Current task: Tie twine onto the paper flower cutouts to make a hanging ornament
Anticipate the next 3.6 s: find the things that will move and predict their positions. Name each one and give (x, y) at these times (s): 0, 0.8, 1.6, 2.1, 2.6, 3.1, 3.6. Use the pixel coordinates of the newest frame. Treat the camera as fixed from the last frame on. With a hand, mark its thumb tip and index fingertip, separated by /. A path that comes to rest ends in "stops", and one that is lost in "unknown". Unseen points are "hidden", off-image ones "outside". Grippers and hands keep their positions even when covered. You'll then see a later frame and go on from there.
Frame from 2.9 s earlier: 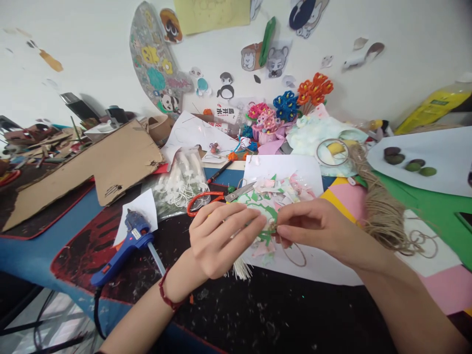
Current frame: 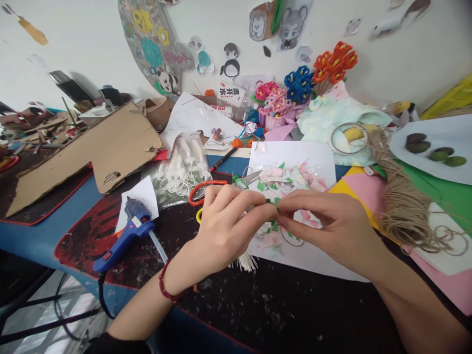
green-edged paper cutout with twine loop: (260, 203) (261, 198) (249, 183) (235, 175) (224, 146) (127, 182) (135, 200)
blue hot glue gun: (132, 231) (132, 231) (132, 231) (132, 231) (136, 229) (153, 233) (154, 239)
left hand: (266, 211)/(274, 212) (261, 203)/(257, 185) (265, 189)/(257, 200) (204, 195)/(207, 188) (126, 244)/(116, 232) (130, 252)/(132, 232) (132, 257)/(134, 237)
right hand: (278, 219)/(276, 221) (282, 218)/(284, 216) (276, 199)/(277, 192) (266, 189)/(264, 187) (249, 169)/(247, 169) (148, 193)/(162, 198) (151, 208)/(163, 203)

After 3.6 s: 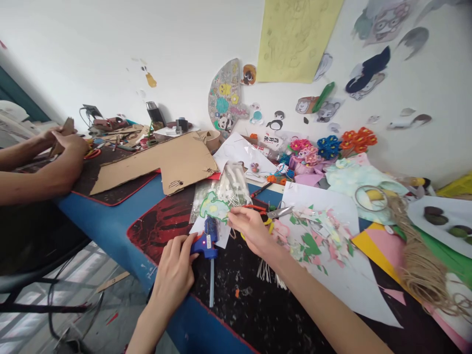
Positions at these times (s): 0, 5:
green-edged paper cutout with twine loop: (214, 206) (229, 223)
right hand: (227, 215)/(228, 214) (252, 238)/(251, 237)

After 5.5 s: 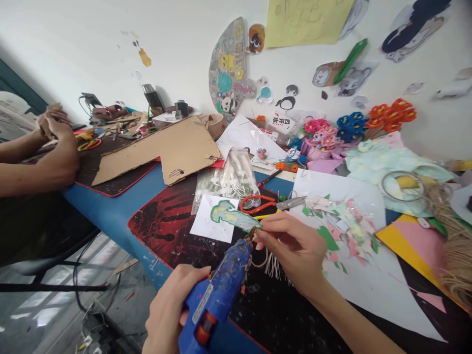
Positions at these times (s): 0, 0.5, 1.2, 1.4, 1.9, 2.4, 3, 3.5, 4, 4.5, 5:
green-edged paper cutout with twine loop: (234, 216) (270, 181) (295, 169) (303, 166) (335, 164) (390, 159) (370, 178) (380, 192) (386, 202) (390, 207) (396, 210)
blue hot glue gun: (216, 293) (175, 257) (212, 231) (215, 205) (223, 205) stops
left hand: (202, 299)/(207, 273) (166, 266)/(168, 251) (192, 243)/(200, 225) (204, 218)/(205, 203) (214, 212)/(204, 196) (397, 194)/(375, 187) (384, 196)/(352, 212) (390, 209)/(383, 219) (397, 213)/(403, 221) (398, 216)/(415, 220) (400, 218)/(425, 223)
right hand: (260, 235)/(260, 233) (285, 202)/(287, 199) (311, 188)/(308, 188) (320, 185)/(316, 185) (352, 180)/(338, 173) unknown

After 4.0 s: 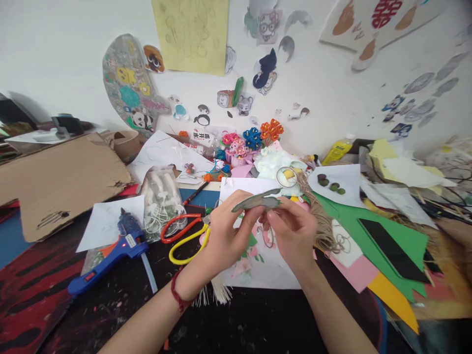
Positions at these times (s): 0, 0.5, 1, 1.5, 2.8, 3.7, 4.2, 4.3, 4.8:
green-edged paper cutout with twine loop: (256, 201) (259, 205) (262, 205) (251, 191) (272, 189) (280, 188) (286, 194) (286, 193) (281, 194)
left hand: (260, 209)/(265, 213) (261, 211)/(269, 211) (262, 212)/(272, 212) (259, 203)/(255, 213) (268, 209)/(253, 223) (267, 208)/(251, 223) (266, 211)/(262, 220) (267, 212)/(262, 220) (260, 208)/(253, 218)
right hand: (267, 214)/(268, 207) (267, 213)/(269, 208) (267, 212)/(267, 207) (266, 210)/(266, 206) (274, 208)/(277, 209) (269, 210)/(274, 202) (267, 212)/(270, 204) (267, 212)/(270, 204) (266, 211)/(266, 206)

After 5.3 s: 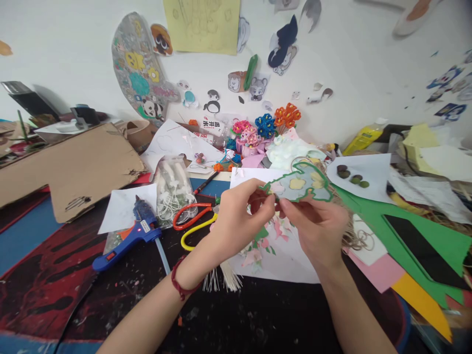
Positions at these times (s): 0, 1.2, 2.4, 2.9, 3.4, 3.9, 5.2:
green-edged paper cutout with twine loop: (299, 183) (303, 184) (310, 183) (309, 183) (318, 184) (306, 176) (276, 208)
left hand: (271, 199)/(269, 203) (273, 202)/(268, 211) (284, 203)/(274, 214) (287, 202)/(280, 209) (265, 184)/(269, 184) (253, 176)/(250, 196) (277, 196)/(270, 202)
right hand: (282, 203)/(283, 198) (284, 204)/(285, 207) (287, 203)/(289, 207) (288, 203)/(290, 203) (291, 201)/(292, 206) (291, 195)/(294, 201) (281, 202)/(283, 203)

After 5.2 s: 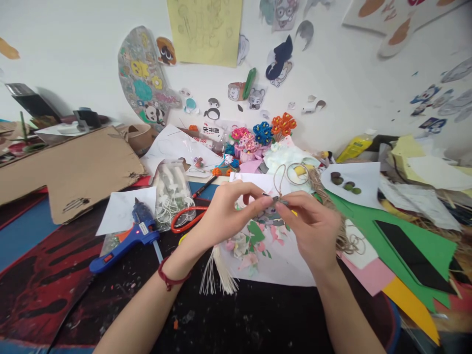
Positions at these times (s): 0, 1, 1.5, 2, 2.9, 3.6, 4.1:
green-edged paper cutout with twine loop: (271, 211) (257, 240) (258, 231) (260, 224) (263, 231) (267, 224) (267, 217)
left hand: (272, 200)/(266, 206) (258, 189)/(250, 207) (265, 189)/(259, 192) (266, 198)/(263, 204) (269, 203)/(265, 208) (269, 201)/(266, 204) (219, 199)/(225, 201)
right hand: (276, 206)/(278, 206) (256, 226)/(261, 230) (257, 221)/(261, 222) (262, 215)/(264, 213) (264, 216)/(266, 216) (269, 211)/(270, 211) (268, 207)/(266, 199)

